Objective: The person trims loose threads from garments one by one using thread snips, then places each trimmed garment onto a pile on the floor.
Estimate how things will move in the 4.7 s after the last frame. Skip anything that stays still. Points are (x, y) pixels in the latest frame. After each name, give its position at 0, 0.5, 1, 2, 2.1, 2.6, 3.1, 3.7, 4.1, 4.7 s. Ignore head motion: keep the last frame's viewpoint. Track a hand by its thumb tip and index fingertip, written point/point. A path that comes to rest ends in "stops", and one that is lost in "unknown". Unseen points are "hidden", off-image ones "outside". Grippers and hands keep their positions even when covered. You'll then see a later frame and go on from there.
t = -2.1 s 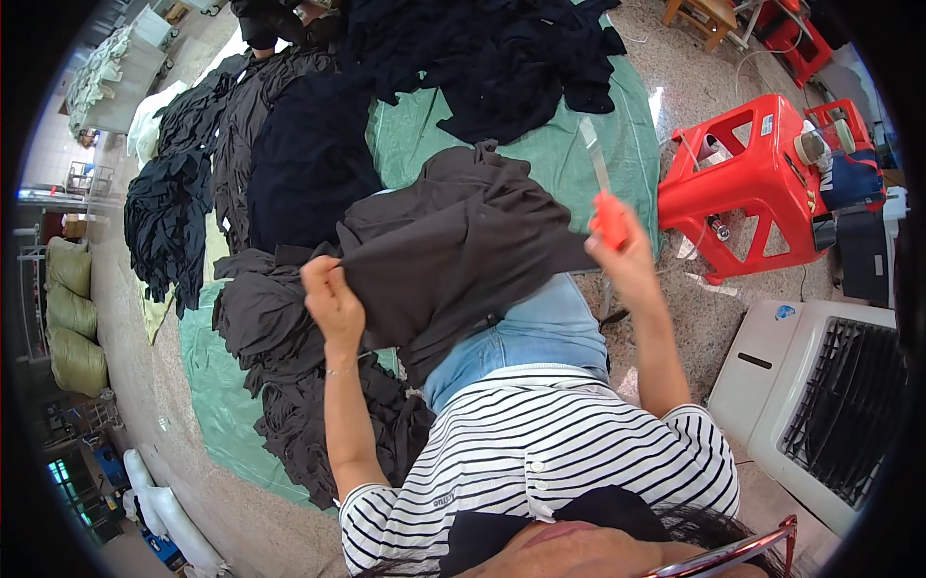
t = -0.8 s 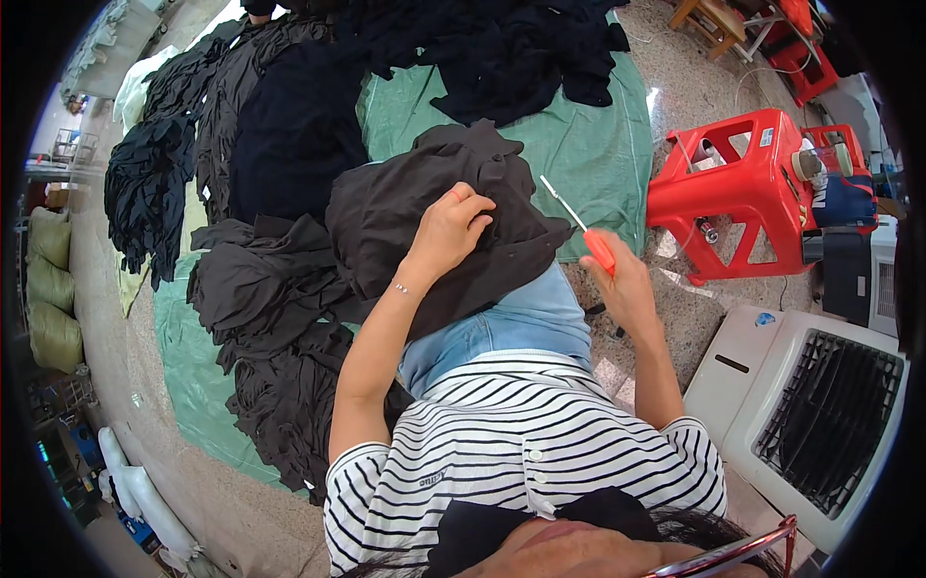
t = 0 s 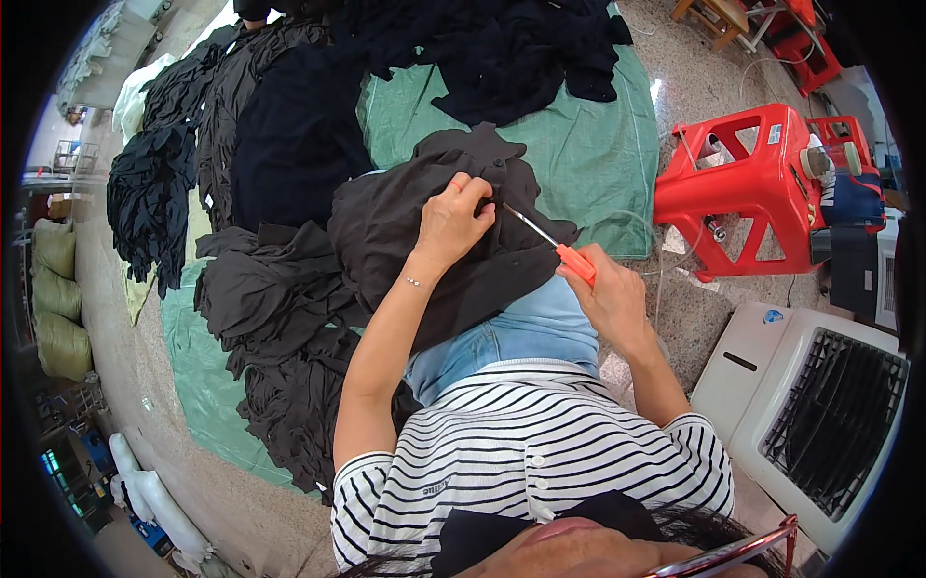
orange-handled thread trimmer: (570, 257) (567, 258) (568, 265) (577, 289) (573, 297) (578, 293) (585, 317) (621, 305) (610, 305) (605, 303)
left hand: (489, 205)/(487, 198) (482, 203)/(477, 194) (483, 212)/(476, 199) (495, 242)/(488, 232) (493, 240)/(484, 230) (495, 245)/(484, 230) (511, 264)/(503, 250) (547, 278)/(555, 255) (546, 285)/(551, 261) (544, 285)/(550, 260)
right hand: (562, 270)/(581, 260) (558, 272)/(583, 265) (558, 275)/(579, 266) (570, 302)/(590, 293) (566, 309)/(588, 299) (570, 306)/(590, 297) (577, 330)/(605, 325) (611, 316)/(630, 315) (602, 314)/(625, 316) (595, 315)/(619, 315)

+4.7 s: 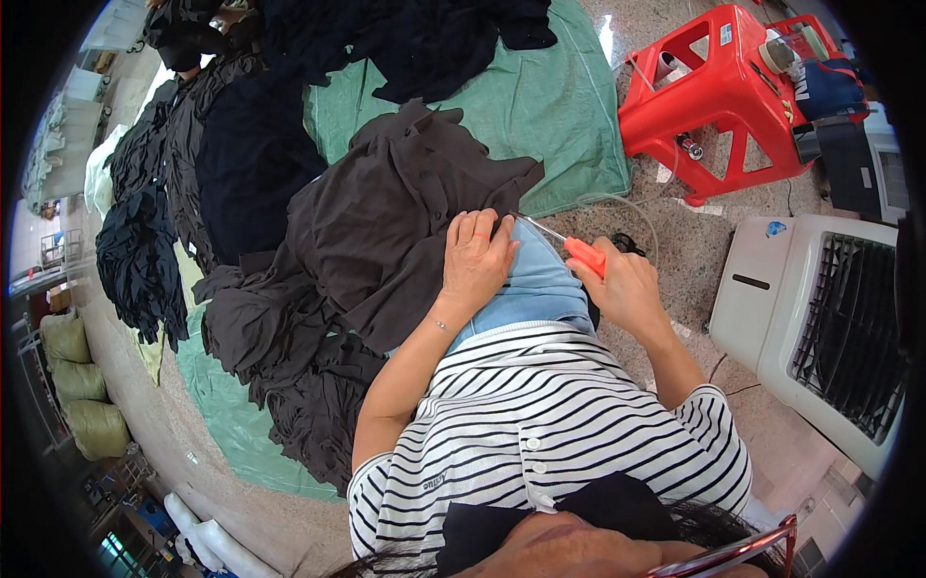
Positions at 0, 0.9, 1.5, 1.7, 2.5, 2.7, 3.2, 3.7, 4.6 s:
orange-handled thread trimmer: (579, 250) (612, 190) (615, 181) (621, 166) (545, 122) (503, 103) (515, 174) (512, 190) (508, 195)
dark grey buttoned shirt: (396, 217) (408, 227) (409, 217) (393, 212) (241, 316) stops
dark grey buttoned shirt: hidden hidden hidden hidden (386, 189) (386, 189) (404, 210) (379, 230) (425, 226)
left hand: (513, 246)/(512, 219) (419, 150)/(409, 138) (508, 209)/(506, 202) (337, 241)/(324, 221) (259, 248)/(229, 217) (344, 205)/(317, 179) (370, 314)/(351, 291) (301, 333)/(284, 328) (392, 265)/(366, 263)
right hand: (570, 264)/(598, 259) (600, 197)/(613, 192) (600, 190)/(606, 181) (606, 172)/(614, 164) (528, 136)/(535, 121) (487, 117)/(491, 98) (513, 217)/(503, 158) (526, 214)/(507, 171) (501, 205)/(511, 169)

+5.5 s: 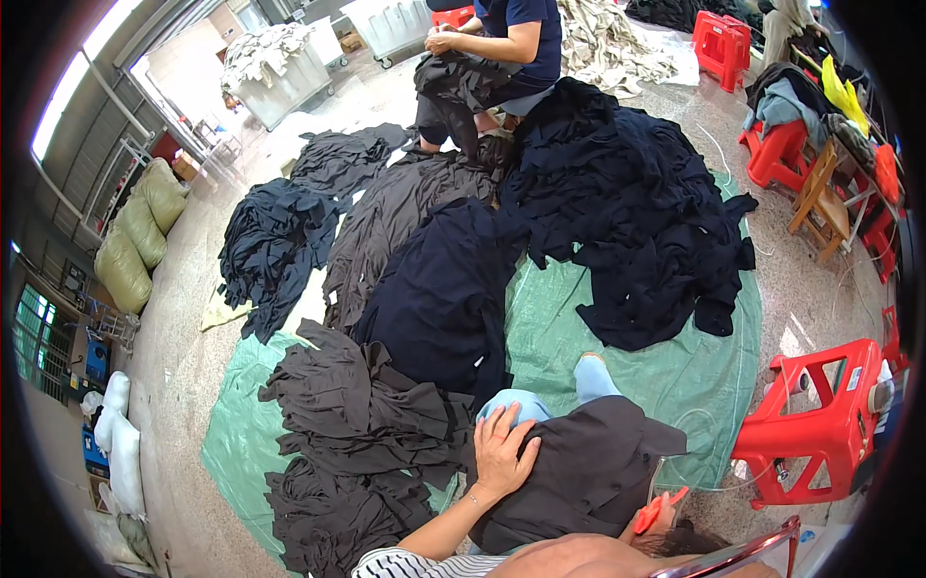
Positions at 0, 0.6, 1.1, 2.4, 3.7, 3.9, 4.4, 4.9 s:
orange-handled thread trimmer: (648, 513) (634, 496) (648, 479) stops
dark grey buttoned shirt: (579, 470) (562, 473) (551, 521) stops
left hand: (537, 441)/(533, 422) (512, 447)/(505, 432) outside outside outside outside outside outside
right hand: (642, 506)/(666, 485) (625, 498)/(649, 478) (630, 495)/(659, 474) (642, 485)/(667, 464) unknown

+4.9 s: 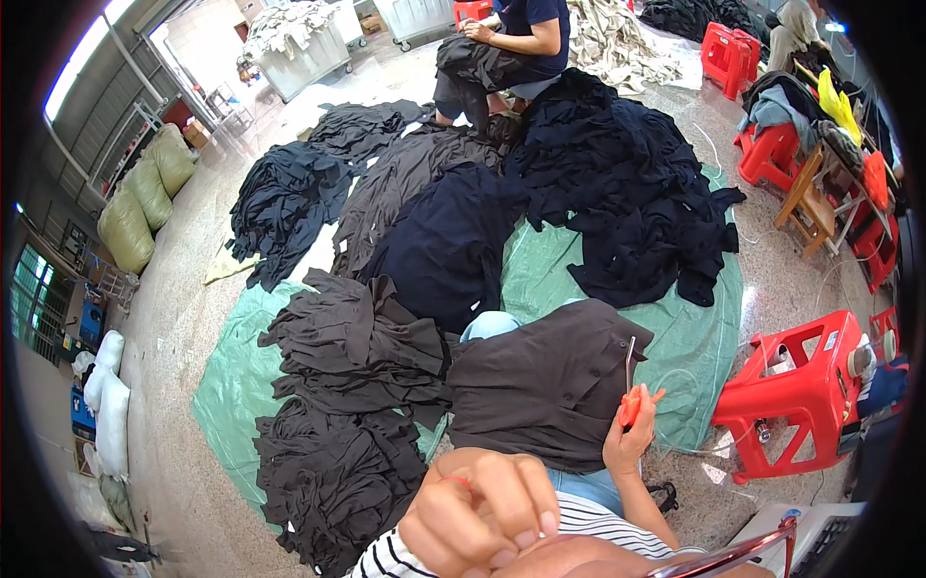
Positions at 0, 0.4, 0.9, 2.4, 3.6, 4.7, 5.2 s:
left hand: (455, 575)/(472, 569) (546, 508)/(639, 542) (491, 541)/(576, 533) (360, 374)/(384, 385) (553, 313)/(551, 311) outside unknown

